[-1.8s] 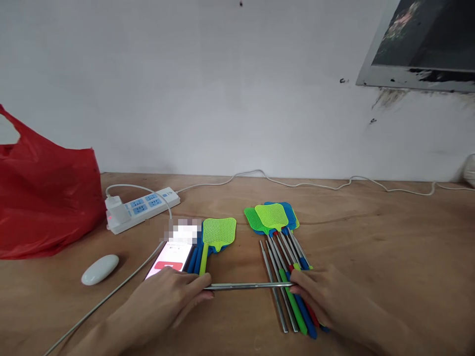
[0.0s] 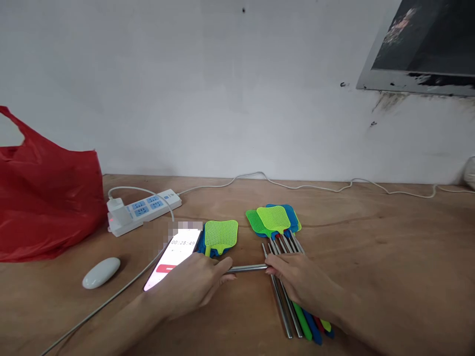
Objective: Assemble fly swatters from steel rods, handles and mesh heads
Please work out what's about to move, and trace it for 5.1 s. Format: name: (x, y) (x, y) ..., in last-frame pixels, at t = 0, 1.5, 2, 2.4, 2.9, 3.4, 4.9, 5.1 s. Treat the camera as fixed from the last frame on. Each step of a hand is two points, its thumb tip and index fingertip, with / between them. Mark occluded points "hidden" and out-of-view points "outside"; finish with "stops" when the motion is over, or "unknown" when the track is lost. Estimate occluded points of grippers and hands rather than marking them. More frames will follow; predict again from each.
telescopic steel rod: (246, 268) (245, 266) (230, 309) stops
telescopic steel rod: (275, 247) (275, 247) (275, 247) (275, 247) (274, 260) (279, 259) (271, 279) (270, 283)
green mesh swatter head: (255, 222) (255, 222) (255, 222) (255, 222) (255, 223) (259, 221) (233, 238) (234, 237)
green plastic handle: (301, 316) (301, 316) (301, 316) (301, 316) (298, 311) (300, 313) (337, 335) (325, 336)
left hand: (235, 274)/(220, 283) (234, 284)/(225, 300) (244, 315)/(253, 314) (242, 305)/(252, 302) (237, 294)/(244, 297) (238, 294)/(247, 296) (223, 251)/(228, 255) (224, 251)/(228, 248)
right hand: (275, 265)/(273, 279) (292, 230)/(284, 242) (280, 246)/(279, 258) (280, 249)/(283, 257) (284, 262)/(289, 265) (284, 261)/(292, 267) (269, 274)/(263, 274) (269, 274)/(255, 274)

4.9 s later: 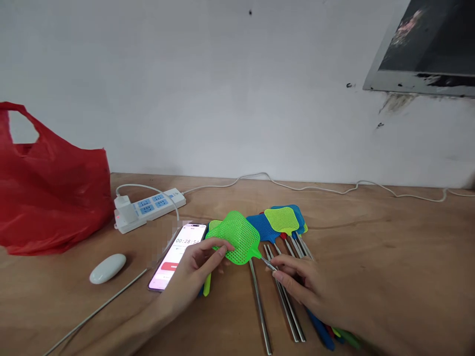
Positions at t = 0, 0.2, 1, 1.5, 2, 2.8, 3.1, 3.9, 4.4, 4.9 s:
telescopic steel rod: (281, 276) (281, 279) (281, 276) (278, 273) (284, 271) (278, 276) (280, 284) (299, 279) (295, 282) (294, 280)
green mesh swatter head: (237, 237) (238, 237) (234, 236) (230, 234) (231, 234) (227, 233) (239, 242) (216, 234) (238, 243) (233, 239)
green plastic handle: (347, 337) (335, 337) (346, 335) (351, 330) (356, 325) (349, 345) (345, 347) (348, 340) (345, 341) (341, 338)
left hand: (228, 249)/(232, 254) (229, 249)/(233, 247) (224, 245)/(228, 238) (224, 243)/(226, 236) (223, 241)/(226, 235) (220, 239)/(223, 233) (230, 249)/(235, 243) (212, 230)/(215, 225) (222, 246)/(227, 229) (233, 262)/(234, 246)
right hand: (274, 274)/(267, 274) (274, 274)/(259, 274) (273, 265)/(257, 274) (268, 277)/(260, 263) (277, 264)/(260, 272) (270, 280)/(260, 267) (266, 277)/(272, 292) (279, 253)/(285, 278) (278, 257)/(283, 283) (276, 256)/(281, 281)

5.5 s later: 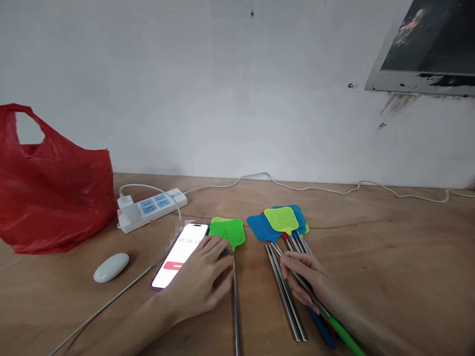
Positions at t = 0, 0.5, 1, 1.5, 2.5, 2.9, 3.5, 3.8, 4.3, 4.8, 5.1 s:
telescopic steel rod: (236, 307) (236, 307) (273, 306) (277, 293) (281, 289) stops
telescopic steel rod: (298, 279) (301, 272) (286, 308) (289, 284) (307, 255) (291, 253) (293, 252) (292, 249) (305, 247) (296, 260) (294, 263)
green plastic handle: (345, 336) (363, 341) hidden hidden (282, 307) (248, 280) (245, 276) (239, 278) (223, 269) stops
left hand: (232, 268)/(232, 277) (233, 270)/(236, 278) (230, 262)/(232, 271) (229, 263)/(231, 272) (238, 272)/(239, 287) (244, 288)/(234, 295) (236, 277)/(225, 300) (237, 282)/(230, 292) (231, 268)/(244, 253) (226, 247)/(225, 241) (226, 254)/(229, 244)
right hand: (280, 255)/(285, 279) (276, 270)/(284, 278) (268, 311)/(263, 307) (274, 281)/(269, 277) (304, 228)/(300, 254) (288, 252)/(281, 256) (298, 246)/(293, 250) (303, 240)/(296, 246) (313, 233)/(308, 239) (298, 239)/(296, 250) (295, 241)/(294, 251)

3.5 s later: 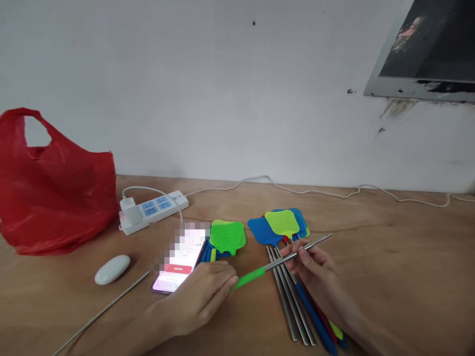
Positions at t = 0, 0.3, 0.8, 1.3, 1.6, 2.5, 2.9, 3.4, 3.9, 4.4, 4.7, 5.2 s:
telescopic steel rod: (293, 255) (293, 252) (306, 251) (296, 263) (294, 267) (292, 275) (299, 290) (274, 260) (260, 270) (257, 276) (257, 279) (259, 284)
green plastic handle: (246, 279) (240, 281) (224, 272) (222, 271) (223, 271) (219, 264) stops
left hand: (237, 280)/(226, 303) (238, 286)/(230, 295) (231, 271)/(245, 256) (227, 250)/(226, 244) (226, 257)/(230, 247) (236, 268)/(235, 247) (234, 264)/(240, 249) (237, 273)/(245, 268) (233, 271)/(235, 275) (236, 279)/(233, 287) (234, 283)/(229, 295) (228, 287)/(222, 297)
right hand: (299, 249)/(293, 254) (303, 244)/(297, 249) (313, 236)/(309, 243) (299, 242)/(297, 254) (295, 245)/(295, 255) (289, 246)/(288, 260) (293, 244)/(286, 263) (294, 248)/(285, 254) (275, 275)/(269, 274) (272, 274)/(282, 290) (275, 277)/(289, 296) (294, 286)/(296, 298)

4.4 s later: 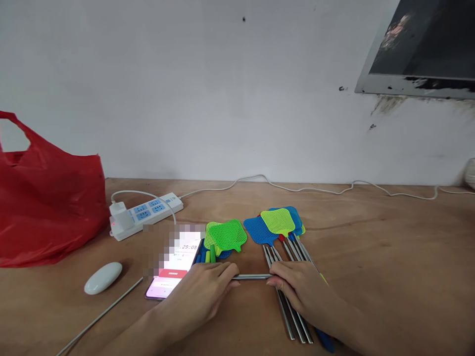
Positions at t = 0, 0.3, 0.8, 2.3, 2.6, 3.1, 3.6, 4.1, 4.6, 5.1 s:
telescopic steel rod: (254, 277) (254, 281) (256, 285) (257, 307) (258, 307) (258, 298) (259, 285) (261, 300) (262, 302) (260, 286)
left hand: (233, 281)/(231, 290) (231, 286)/(226, 298) (224, 291)/(219, 301) (233, 311)/(225, 329) (233, 308)/(223, 328) (220, 304)/(212, 319) (208, 294)/(205, 302) (233, 306)/(235, 313) (236, 304)/(231, 325) (247, 292)/(243, 306)
right hand: (269, 274)/(280, 291) (272, 279)/(286, 297) (291, 287)/(294, 298) (282, 306)/(293, 327) (288, 307)/(297, 326) (304, 297)/(302, 298) unknown

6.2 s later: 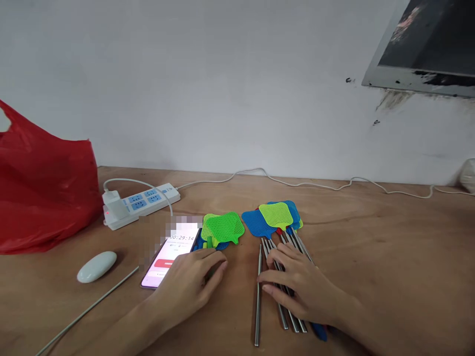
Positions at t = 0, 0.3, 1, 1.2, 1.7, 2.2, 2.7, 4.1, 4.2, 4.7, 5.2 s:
telescopic steel rod: (258, 294) (262, 292) (272, 284) stops
blue fly swatter: (274, 244) (274, 244) (274, 244) (274, 244) (274, 244) (282, 258) (286, 255) (300, 230) (302, 229) (305, 228) (296, 255)
left hand: (224, 262)/(225, 274) (222, 265)/(223, 277) (222, 269)/(222, 282) (222, 268)/(221, 281) (223, 270)/(223, 282) (224, 272)/(222, 284) (226, 273)/(224, 285) (227, 280)/(232, 289) stops
right hand: (267, 286)/(259, 285) (265, 300)/(255, 290) (273, 282)/(263, 280) (276, 282)/(262, 280) (279, 282)/(262, 281) (288, 266)/(276, 253) (288, 258)/(280, 249) (294, 229)/(291, 232) (296, 229)/(293, 233) (301, 227)/(297, 227) (285, 236)/(276, 244)

